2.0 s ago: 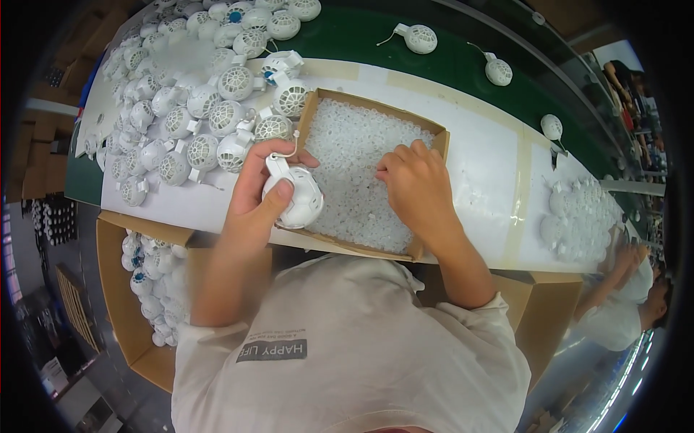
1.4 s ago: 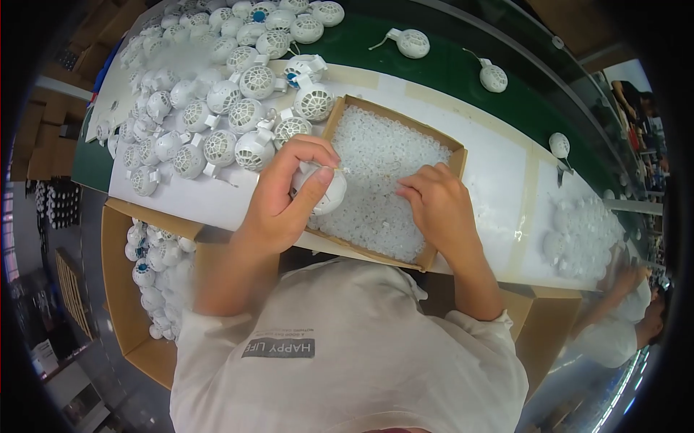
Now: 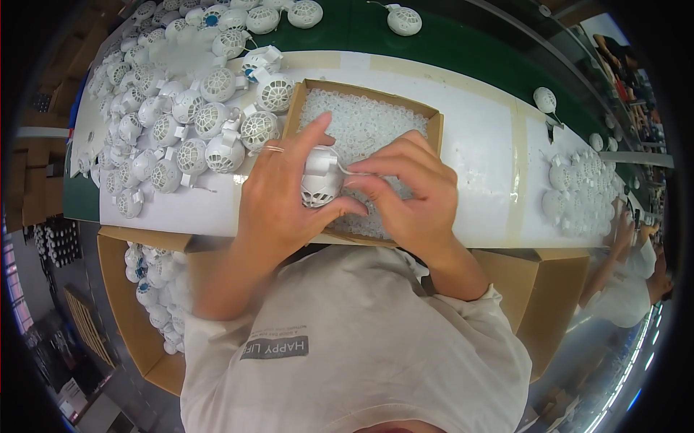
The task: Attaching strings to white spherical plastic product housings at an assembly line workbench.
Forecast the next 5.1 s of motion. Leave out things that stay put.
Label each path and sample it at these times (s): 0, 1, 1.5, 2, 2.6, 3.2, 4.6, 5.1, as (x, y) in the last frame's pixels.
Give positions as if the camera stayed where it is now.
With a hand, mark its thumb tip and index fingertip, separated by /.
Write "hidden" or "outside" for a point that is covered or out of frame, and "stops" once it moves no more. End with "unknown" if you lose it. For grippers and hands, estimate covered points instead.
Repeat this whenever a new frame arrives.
white spherical housing with wires: (319, 182) (343, 212) (355, 210) (295, 241) (161, 274) (59, 172) hidden hidden
white spherical housing with wires: hidden hidden hidden hidden hidden hidden (353, 153) (390, 166)
left hand: (361, 204)/(319, 111) (388, 245)/(341, 123) (391, 245)/(360, 131) (328, 283)/(312, 169) (191, 298)/(146, 214) (63, 171)/(59, 156) (340, 136)/(346, 106) (392, 143)/(391, 131)
right hand: (359, 181)/(356, 166) (367, 196)/(368, 175) (388, 195)/(385, 167) (337, 215)/(314, 197) (222, 222)/(199, 207) (281, 145)/(280, 138) (392, 151)/(394, 133) (418, 148)/(422, 131)

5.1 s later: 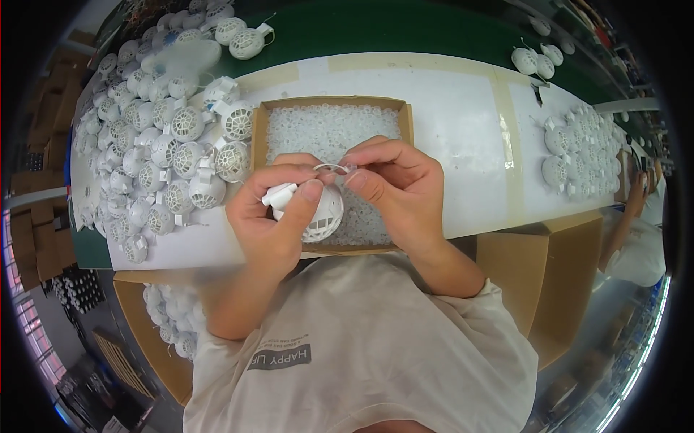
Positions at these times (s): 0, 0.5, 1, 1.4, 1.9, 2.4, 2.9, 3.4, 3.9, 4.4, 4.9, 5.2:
white spherical housing with wires: (314, 212) (341, 230) (320, 239) (334, 216) (327, 199) (331, 206) (321, 205) (323, 221) (322, 221) (318, 231) (332, 227) (262, 245)
left hand: (311, 188)/(306, 175) (352, 231)/(335, 152) (330, 240)/(320, 155) (310, 173)/(353, 171) (332, 209)/(316, 141) (364, 222)/(341, 160) (330, 205)/(325, 150) (315, 208)/(317, 150) (336, 206)/(330, 152) (350, 277)/(316, 156) (369, 245)/(350, 189) (303, 273)/(254, 179)
right hand: (346, 181)/(347, 160) (359, 197)/(352, 179) (329, 210)/(326, 198) (347, 173)/(344, 164) (338, 203)/(331, 174) (338, 199)/(331, 176) (347, 191)/(333, 167) (339, 197)/(329, 184) (348, 210)/(341, 195) (325, 253)/(315, 199) (334, 229)/(329, 205) (286, 246)/(270, 222)

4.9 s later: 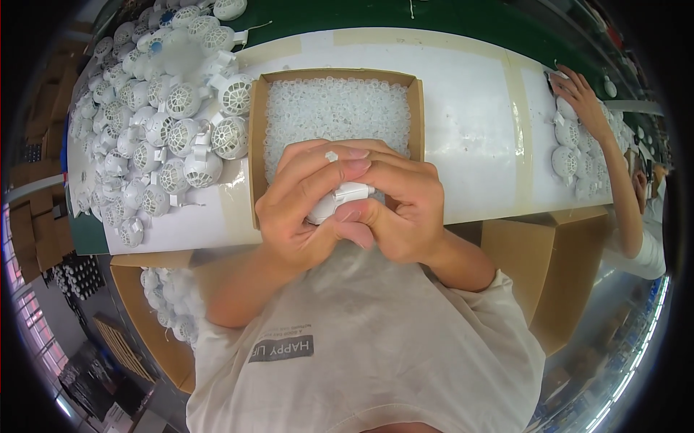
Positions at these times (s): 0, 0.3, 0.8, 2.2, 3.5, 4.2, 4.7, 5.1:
white spherical housing with wires: (336, 205) (252, 225) (171, 321) (213, 198) (321, 180) (342, 200) (321, 215) (217, 267)
left hand: (378, 227)/(358, 161) (300, 260)/(242, 144) (184, 355)/(160, 281) (239, 181)/(238, 165) (357, 189)/(347, 141) (357, 172)/(354, 121) (337, 194)/(321, 126) (225, 274)/(204, 215)
right hand: (339, 207)/(333, 179) (281, 227)/(263, 197) (267, 260)/(264, 243) (306, 162)/(285, 146) (367, 181)/(355, 164) (380, 175)/(365, 158) (355, 190)/(343, 178) (287, 224)/(276, 212)

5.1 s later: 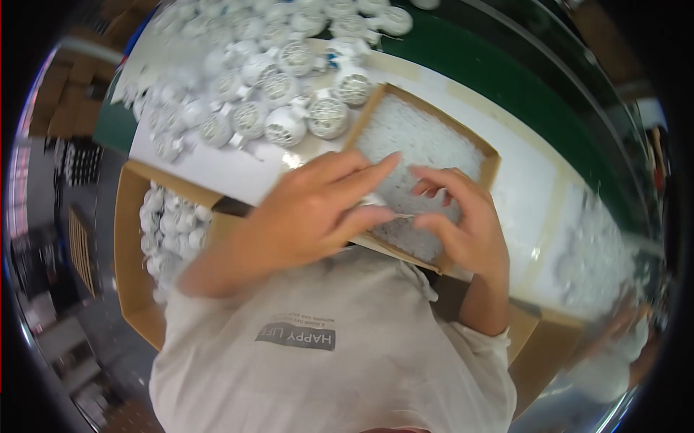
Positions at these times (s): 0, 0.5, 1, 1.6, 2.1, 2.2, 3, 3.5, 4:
white spherical housing with blue cap: hidden hidden (178, 186) (388, 265) (420, 232) (425, 227) (412, 207) (429, 229) (429, 228)
left hand: (366, 213)/(385, 156) (148, 200)/(140, 171) (173, 163)/(181, 155) (420, 263)/(417, 268) (437, 207)/(434, 213) (438, 200)/(437, 207) (438, 212)/(448, 182) (448, 244)/(471, 174) (444, 225)/(462, 169)
right hand: (423, 204)/(425, 190) (403, 186)/(405, 183) (423, 219)/(421, 207) (436, 243)/(436, 235) (469, 242)/(476, 225) (474, 238)/(482, 219) (446, 212)/(452, 200) (438, 228)/(444, 210) (456, 217)/(459, 206)

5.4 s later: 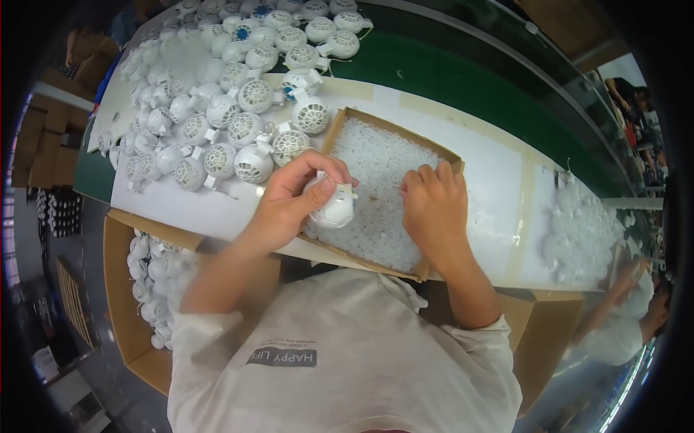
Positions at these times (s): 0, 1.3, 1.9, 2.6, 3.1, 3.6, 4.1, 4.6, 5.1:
white spherical housing with blue cap: (331, 202) (357, 194) (362, 194) (372, 216) (383, 225) (226, 270) (96, 190) hidden hidden
left hand: (330, 179)/(337, 175) (351, 180)/(354, 177) (374, 192)/(374, 184) (398, 229)/(388, 152) (393, 229)/(396, 153) (243, 286)/(238, 213) (101, 199)/(94, 183) (152, 93)/(141, 83) (319, 131)/(333, 97)
right hand: (412, 194)/(413, 192) (397, 194)/(395, 182) (400, 205)/(395, 190) (396, 204)/(393, 190) (402, 204)/(401, 195) (356, 217)/(349, 202) (362, 209)/(363, 204) (456, 191)/(455, 192) (448, 172)/(447, 169)

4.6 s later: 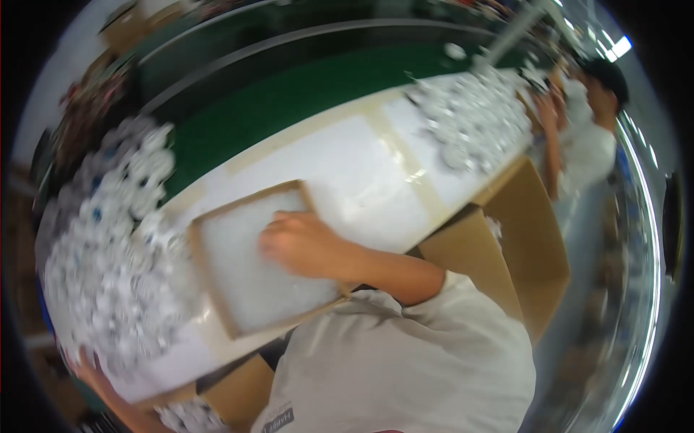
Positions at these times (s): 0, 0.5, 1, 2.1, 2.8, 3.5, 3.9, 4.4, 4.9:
white spherical housing with blue cap: hidden (175, 346) (211, 319) (239, 340) (232, 333) (246, 335) (245, 327) (206, 334) (211, 341)
left hand: (79, 346)/(68, 342) (145, 342)/(136, 300) (224, 306)/(212, 275) (252, 339)/(236, 294) (251, 329)/(233, 307) (233, 326)/(231, 315) (241, 315)/(238, 306) (169, 335)/(173, 298) (185, 340)/(177, 297)
right hand: (275, 253)/(277, 255) (245, 259)/(241, 259) (242, 284)/(232, 276) (249, 289)/(236, 282) (254, 284)/(242, 283) (251, 313)/(244, 306) (255, 293)/(251, 294) (263, 277)/(260, 276) (248, 295)/(243, 292)

